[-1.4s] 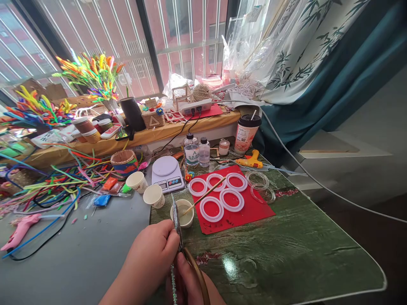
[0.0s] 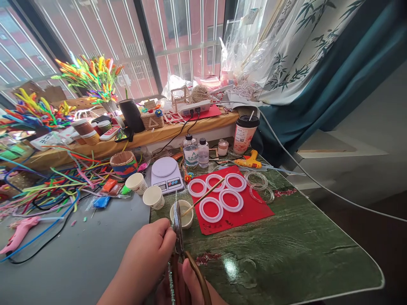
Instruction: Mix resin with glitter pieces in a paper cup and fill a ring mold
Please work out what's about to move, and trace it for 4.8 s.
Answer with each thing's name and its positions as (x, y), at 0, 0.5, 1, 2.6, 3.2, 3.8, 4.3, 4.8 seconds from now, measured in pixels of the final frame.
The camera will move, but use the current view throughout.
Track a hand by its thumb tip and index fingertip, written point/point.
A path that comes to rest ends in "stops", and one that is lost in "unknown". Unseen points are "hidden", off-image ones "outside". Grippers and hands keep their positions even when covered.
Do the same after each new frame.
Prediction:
green glitter pipe cleaner: (170, 269) (171, 277) (169, 285) (170, 288) (169, 290) (169, 290) (156, 259) (153, 253)
left hand: (168, 229)/(165, 244) (170, 240)/(167, 254) (168, 244)/(166, 258) (169, 247)/(168, 261) (171, 249)/(168, 264) (170, 250)/(167, 265) (166, 233)/(153, 248) (155, 217)/(153, 239)
right hand: (185, 251)/(153, 294) (189, 244)/(154, 275) (183, 244)/(163, 281) (173, 249)/(172, 272) (179, 246)/(169, 272) (184, 242)/(161, 269) (190, 242)/(168, 277) (173, 263)/(158, 280)

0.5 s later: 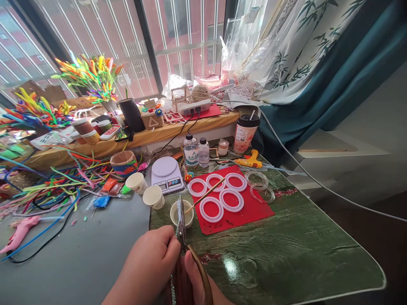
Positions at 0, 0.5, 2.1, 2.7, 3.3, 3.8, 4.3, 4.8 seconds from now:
green glitter pipe cleaner: (172, 277) (170, 284) (170, 288) (170, 290) (169, 290) (157, 259) (153, 253) (163, 257)
left hand: (170, 239)/(168, 254) (169, 243)/(166, 257) (170, 247)/(168, 261) (171, 249)/(168, 263) (171, 250)/(167, 265) (166, 232)/(153, 248) (155, 217)/(153, 239) (170, 223)/(163, 229)
right hand: (190, 244)/(154, 275) (183, 244)/(164, 280) (173, 248)/(173, 272) (179, 246)/(169, 272) (185, 242)/(162, 269) (190, 242)/(168, 277) (174, 263)/(158, 280) (184, 266)/(165, 275)

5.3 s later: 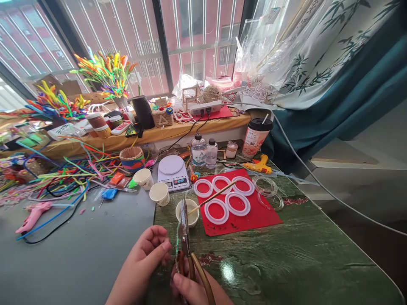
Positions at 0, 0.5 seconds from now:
left hand: (172, 240)/(168, 235) (177, 258)/(178, 252)

